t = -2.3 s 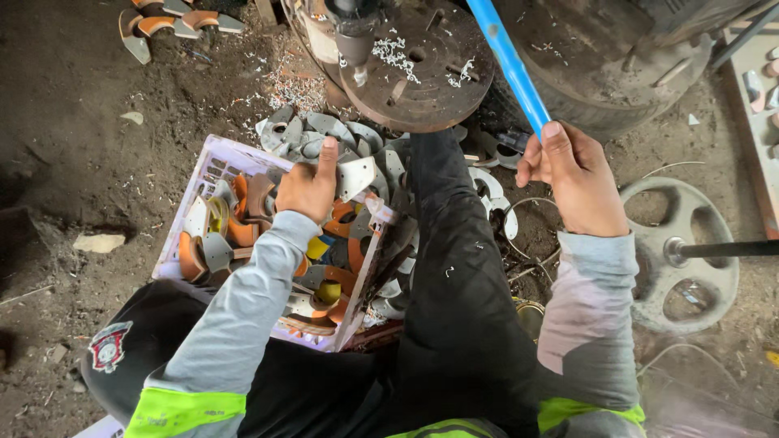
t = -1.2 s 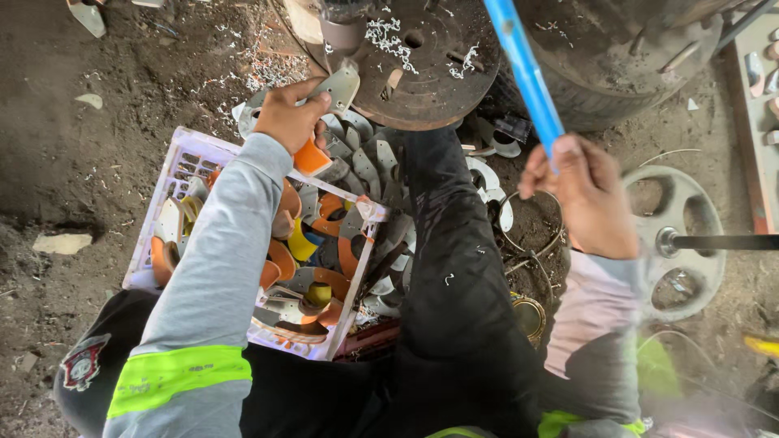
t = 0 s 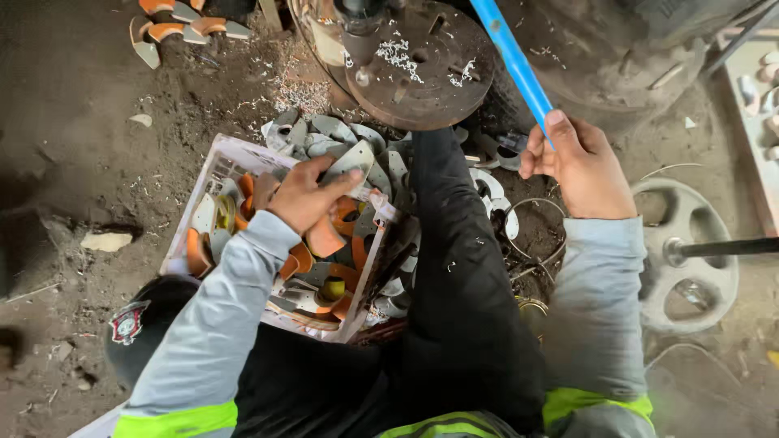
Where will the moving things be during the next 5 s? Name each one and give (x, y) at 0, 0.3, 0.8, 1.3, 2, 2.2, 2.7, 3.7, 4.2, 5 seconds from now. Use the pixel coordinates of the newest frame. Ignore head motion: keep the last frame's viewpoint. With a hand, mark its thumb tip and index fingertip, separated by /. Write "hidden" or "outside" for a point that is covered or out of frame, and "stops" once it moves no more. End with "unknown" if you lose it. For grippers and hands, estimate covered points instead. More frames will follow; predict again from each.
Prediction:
blue drill press lever: (512, 61) (509, 57) (518, 76) (515, 75) (500, 57) (498, 58) (494, 49) (502, 53) (495, 47) (462, 62)
curved brown and grey plastic piece: hidden hidden (266, 186) (266, 186) (304, 188) (320, 163) (337, 158) (356, 200) (346, 99) (349, 93)
right hand: (558, 114)/(536, 145) (554, 117)/(532, 146) (552, 118)/(530, 144) (547, 114)/(525, 140) (540, 114)/(519, 141) (541, 113)/(519, 137) (541, 108)/(517, 136) (552, 108)/(524, 136) (549, 104)/(521, 132) (482, 124)/(468, 139)

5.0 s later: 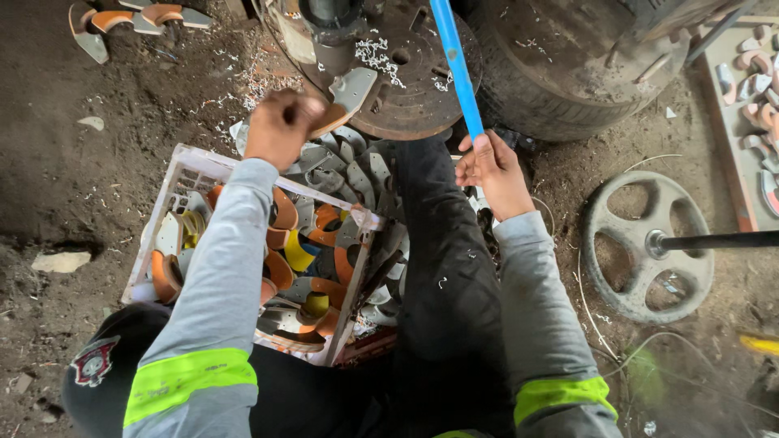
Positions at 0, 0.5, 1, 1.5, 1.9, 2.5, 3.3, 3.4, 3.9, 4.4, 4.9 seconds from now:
blue drill press lever: (458, 68) (514, 66) (462, 62) (453, 60) (491, 67) (486, 69) (498, 71) (471, 68) (499, 72) (477, 75) (487, 72)
curved brown and grey plastic piece: (338, 107) (336, 102) (337, 105) (341, 105) (329, 105) (328, 99) (326, 98) (326, 97) (326, 97) (325, 99) (323, 102)
left hand: (322, 106)/(309, 108) (336, 124)/(327, 105) (335, 129)/(328, 110) (336, 129)/(324, 111) (325, 126)/(317, 108) (325, 121)/(315, 101) (323, 120)/(313, 99) (322, 121)/(314, 100) (323, 120)/(312, 99) (321, 124)/(314, 103) (318, 127)/(309, 107)
right hand: (481, 136)/(464, 150) (558, 134)/(554, 105) (471, 168)/(495, 125) (447, 176)/(479, 125) (493, 166)/(536, 124) (489, 172)/(528, 123) (497, 168)/(533, 130) (488, 159)/(509, 121) (519, 155)/(528, 122) (501, 159)/(508, 127) (514, 154)/(527, 122)

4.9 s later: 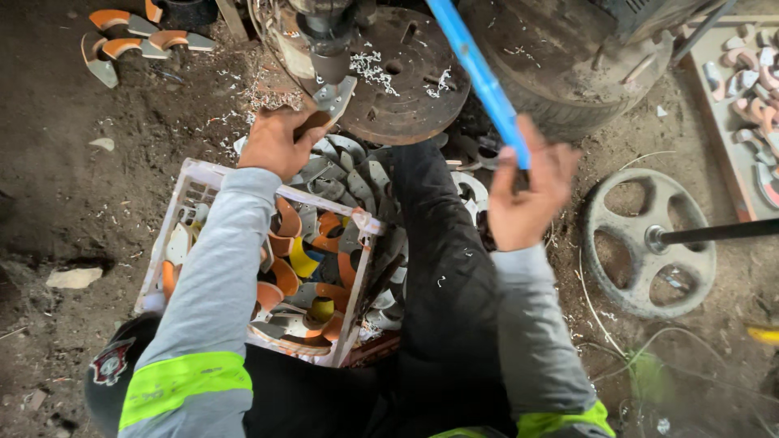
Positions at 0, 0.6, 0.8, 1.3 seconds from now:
blue drill press lever: (478, 73) (475, 76) (460, 75) (471, 75)
curved brown and grey plastic piece: (325, 109) (316, 121) stops
left hand: (321, 133)/(312, 114) (312, 146)/(300, 129) stops
right hand: (508, 150)/(519, 119) (502, 145)/(510, 117) (484, 147)/(491, 119) (497, 153)/(502, 120)

